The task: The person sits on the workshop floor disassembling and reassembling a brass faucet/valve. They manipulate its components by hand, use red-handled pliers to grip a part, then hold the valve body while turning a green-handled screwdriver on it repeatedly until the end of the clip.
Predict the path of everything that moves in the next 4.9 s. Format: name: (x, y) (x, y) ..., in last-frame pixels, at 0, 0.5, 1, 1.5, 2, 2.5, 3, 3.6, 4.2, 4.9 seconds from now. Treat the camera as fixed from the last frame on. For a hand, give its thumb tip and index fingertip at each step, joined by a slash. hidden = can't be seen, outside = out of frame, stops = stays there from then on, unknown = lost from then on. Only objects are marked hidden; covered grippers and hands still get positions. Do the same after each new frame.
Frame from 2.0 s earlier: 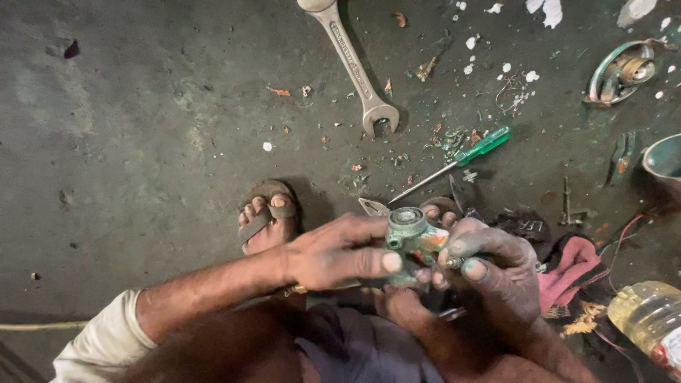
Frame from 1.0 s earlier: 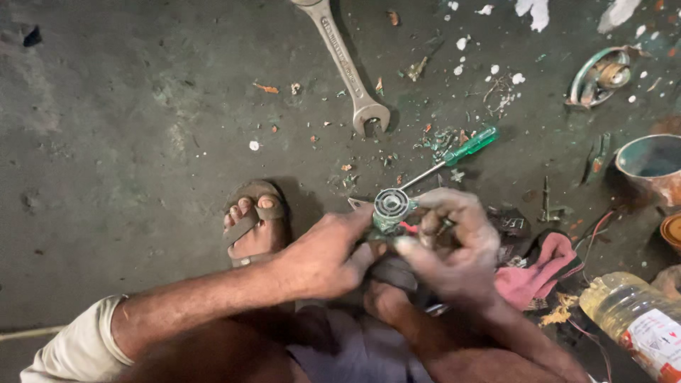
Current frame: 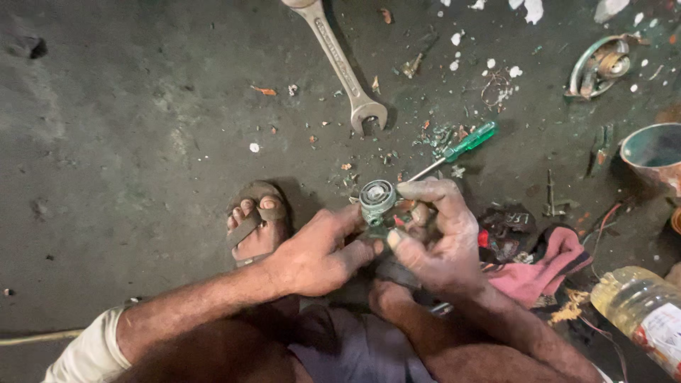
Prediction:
green metal valve body: (379, 207) (386, 213) (392, 224) (389, 234) (377, 241) (372, 241) (374, 238) (372, 248) (373, 253) (363, 265)
left hand: (379, 249)/(397, 220) (377, 252)/(384, 226) (381, 265)/(393, 236) (368, 270)/(373, 247) (355, 247)/(366, 241) (347, 250)/(366, 248) (353, 264)/(378, 239) (352, 255)/(373, 222) (362, 258)/(365, 237) (345, 260)/(347, 250)
right hand: (396, 236)/(406, 197) (396, 234)/(412, 207) (397, 240)/(415, 212) (406, 226)/(410, 220) (408, 222)/(405, 220) (395, 217)/(402, 220) (400, 216)/(404, 219) (397, 222)/(401, 221) (394, 230)/(398, 235) (377, 240)/(383, 245)

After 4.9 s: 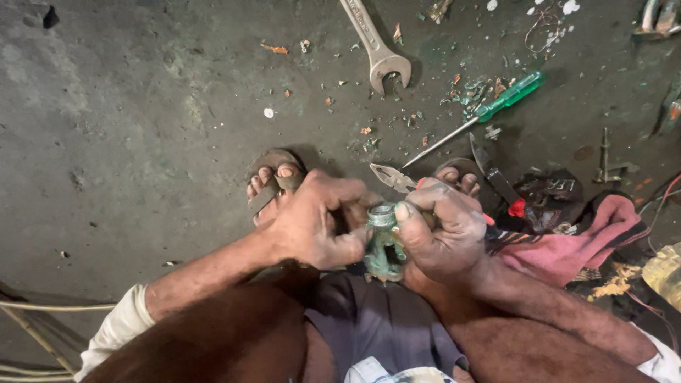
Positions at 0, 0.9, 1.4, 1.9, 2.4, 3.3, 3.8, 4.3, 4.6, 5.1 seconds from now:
green metal valve body: (383, 234) (395, 223) (380, 212) (384, 136) (404, 147) (401, 145) (399, 147) (403, 150) (394, 156) (389, 157)
small metal screw with spring: hidden hidden (436, 177) (446, 166) (424, 175) (424, 168) (421, 171) (423, 172) (417, 179) (414, 178)
left hand: (364, 229)/(366, 219) (369, 195)/(376, 199) (359, 234)/(373, 251) (370, 173)/(380, 193) (394, 166)/(406, 176) (388, 167)/(388, 138) (393, 166)/(392, 141) (375, 165)/(395, 128) (377, 170)/(388, 136) (375, 173)/(382, 138)
right hand: (397, 209)/(404, 214) (417, 186)/(414, 170) (455, 160)/(431, 147) (460, 171)/(450, 154) (428, 180)/(441, 167) (427, 175)/(432, 160) (437, 155)/(408, 193) (418, 185)/(426, 160) (416, 185)/(421, 170) (429, 166)/(409, 206)

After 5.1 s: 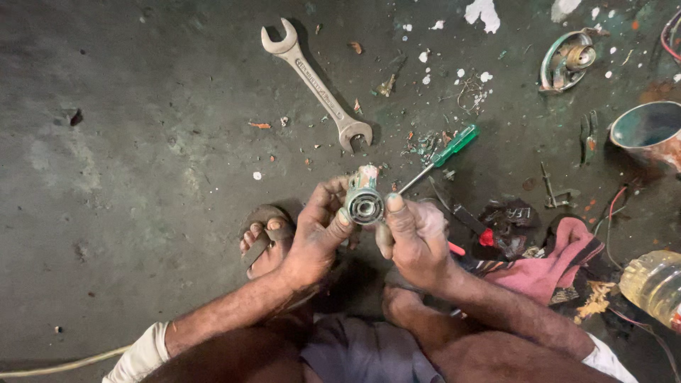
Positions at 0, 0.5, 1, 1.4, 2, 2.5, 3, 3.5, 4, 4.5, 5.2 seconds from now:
green metal valve body: (364, 202) (356, 196) (360, 204) (361, 206) (363, 209) (357, 207) (358, 210) (357, 209) (358, 217) (311, 194) (331, 179)
red-handled pliers: (451, 247) (451, 247) (451, 247) (451, 247) (451, 247) (451, 247) (451, 247) (451, 247) (451, 247) (451, 247) (431, 243)
small metal screw with spring: (385, 217) (381, 211) (386, 220) (386, 222) (383, 223) (380, 224) (379, 226) (375, 227) (378, 238) (364, 220) (347, 197)
left hand: (352, 216)/(356, 187) (339, 211)/(347, 180) (351, 218)/(349, 183) (349, 221)/(351, 185) (352, 222)/(354, 187) (344, 218)/(348, 188) (340, 219)/(349, 189) (342, 221)/(352, 191) (343, 226)/(356, 195) (319, 213)/(322, 183) (350, 220)/(345, 160)
right hand: (395, 205)/(386, 243) (396, 219)/(374, 204) (417, 223)/(376, 216) (404, 214)/(380, 223) (387, 217)/(384, 245) (390, 218)/(383, 237) (390, 211)/(382, 250) (381, 223)/(374, 257) (372, 251)/(382, 224) (393, 245)/(403, 204) (449, 287)/(448, 257)

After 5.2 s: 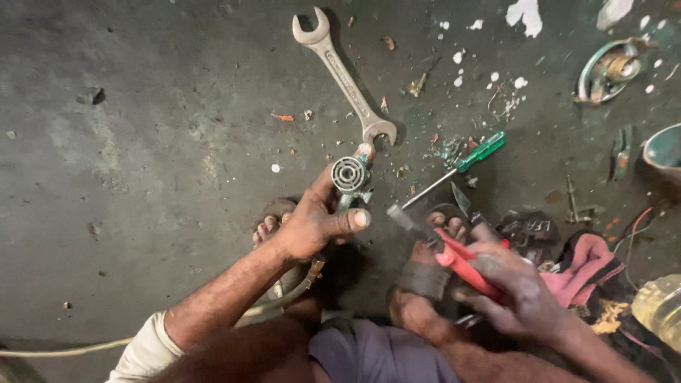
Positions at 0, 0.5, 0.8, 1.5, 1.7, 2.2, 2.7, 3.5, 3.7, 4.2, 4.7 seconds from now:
green metal valve body: (350, 178) (362, 179) (369, 180) (366, 181) (364, 178) (361, 184) (361, 181) (365, 214) (370, 219) (366, 210) (346, 192)
red-handled pliers: (447, 250) (453, 222) (447, 228) (448, 226) (443, 227) (445, 244) (443, 228) (447, 256) (454, 238) (444, 249) (428, 228)
small metal screw with spring: (365, 197) (378, 197) (389, 197) (382, 198) (381, 197) (375, 202) (378, 199) hidden hidden hidden (369, 203)
left hand: (367, 222)/(365, 159) (374, 214)/(376, 183) (379, 219)/(378, 187) (382, 222)/(377, 183) (381, 216)/(377, 186) (375, 225)/(371, 186) (375, 221)/(373, 183) (374, 255)/(366, 191) (379, 258)/(367, 195) (377, 250)/(371, 186) (361, 233)/(358, 172)
right hand: (461, 296)/(463, 266) (457, 257)/(460, 237) (458, 284)/(465, 266) (461, 270)/(458, 248) (461, 270)/(457, 250) (483, 319)/(460, 298) (450, 274)/(453, 246) (483, 311)/(462, 290) (469, 291)/(456, 255) (453, 290)/(445, 263) (456, 286)/(442, 255)

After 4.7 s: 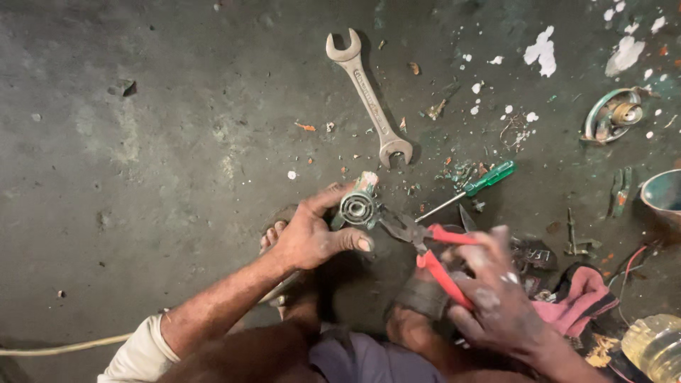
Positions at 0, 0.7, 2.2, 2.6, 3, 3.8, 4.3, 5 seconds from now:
green metal valve body: (358, 205) (373, 209) (366, 205) (369, 201) (376, 218) (374, 204) (369, 198) (382, 211)
red-handled pliers: (434, 248) (432, 283) (435, 262) (445, 250) (440, 290) (444, 254) (439, 255) (443, 284)
small metal screw with spring: (376, 218) (390, 228) (380, 222) (383, 219) (390, 238) (389, 222) stops
left hand: (370, 246)/(370, 187) (382, 248)/(374, 184) (379, 245)/(380, 184) (382, 237)/(380, 180) (379, 258)/(381, 193) (382, 242)/(387, 182) (379, 244)/(379, 178) (384, 253)/(380, 188)
right hand: (456, 308)/(444, 276) (481, 351)/(447, 318) (468, 323)/(437, 290) (454, 296)/(450, 269) (504, 363)/(463, 343) (458, 311)/(454, 280) (451, 323)/(448, 282) (493, 360)/(456, 335)

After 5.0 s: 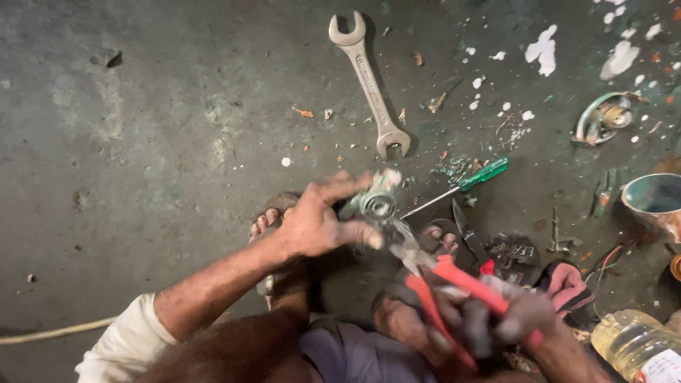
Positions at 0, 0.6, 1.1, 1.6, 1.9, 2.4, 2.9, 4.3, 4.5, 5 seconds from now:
green metal valve body: (377, 202) (371, 191) (372, 195) (370, 212) (378, 212) (387, 202) (385, 207) (351, 225) (376, 217) (378, 217)
red-handled pliers: (432, 277) (438, 245) (431, 278) (448, 266) (441, 254) (441, 268) (433, 274) (554, 245) stops
small metal screw with spring: (378, 210) (381, 211) (381, 218) (376, 239) (384, 234) (400, 227) (397, 232) hidden hidden hidden
left hand: (377, 244)/(375, 179) (385, 231)/(383, 167) (377, 238)/(381, 182) (371, 260)/(391, 221) (379, 256)/(396, 192) (391, 248)/(396, 191) (387, 255)/(377, 186) (350, 248)/(364, 259) (349, 256)/(352, 216) (353, 271)/(357, 259)
right hand: (478, 350)/(443, 326) (439, 295)/(437, 268) (507, 362)/(472, 360) (410, 318)/(435, 286) (384, 310)/(407, 283) (441, 329)/(464, 318) (442, 330)/(430, 290) (368, 240)/(373, 202) (381, 227)/(400, 202) (463, 190)/(444, 164)

